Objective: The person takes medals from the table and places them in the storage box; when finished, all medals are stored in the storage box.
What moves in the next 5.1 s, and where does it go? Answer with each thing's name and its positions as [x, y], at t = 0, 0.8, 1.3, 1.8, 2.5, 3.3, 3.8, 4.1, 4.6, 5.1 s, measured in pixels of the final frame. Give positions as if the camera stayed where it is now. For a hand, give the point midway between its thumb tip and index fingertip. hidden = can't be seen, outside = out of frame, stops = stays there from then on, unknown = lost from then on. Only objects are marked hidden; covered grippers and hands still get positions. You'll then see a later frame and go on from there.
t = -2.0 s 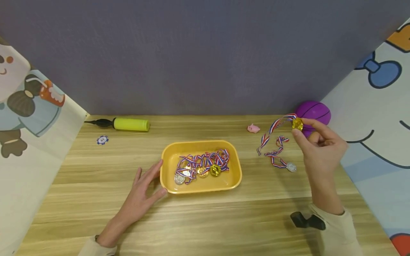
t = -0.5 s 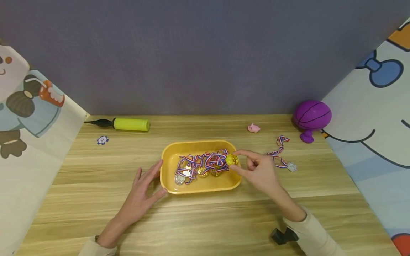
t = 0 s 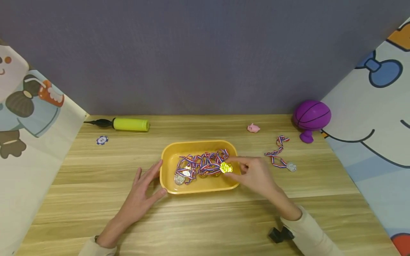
right hand: [227, 169] [229, 170] [229, 168] [232, 167] [248, 162] [276, 159] [290, 159] [292, 161] [293, 165] [292, 169]

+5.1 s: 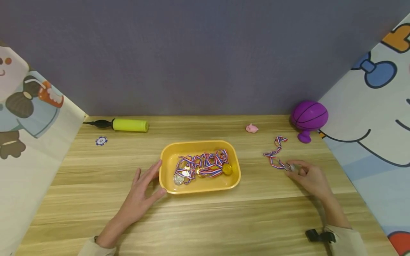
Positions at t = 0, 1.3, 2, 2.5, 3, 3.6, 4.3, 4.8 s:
silver medal with striped ribbon: [292, 168] [292, 167] [301, 155] [297, 149] [292, 145] [293, 135] [295, 120] [279, 128]
right hand: [290, 169] [293, 168] [304, 156] [300, 148] [296, 145] [296, 134] [298, 118] [283, 127]

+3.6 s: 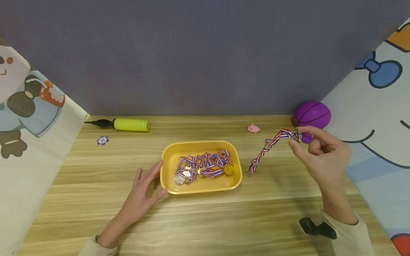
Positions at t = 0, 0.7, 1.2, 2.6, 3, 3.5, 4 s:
silver medal with striped ribbon: [296, 137] [299, 121] [282, 129] [235, 165] [229, 169] [226, 173] hidden
right hand: [299, 135] [301, 119] [285, 128] [233, 167] [229, 171] [225, 175] [224, 174]

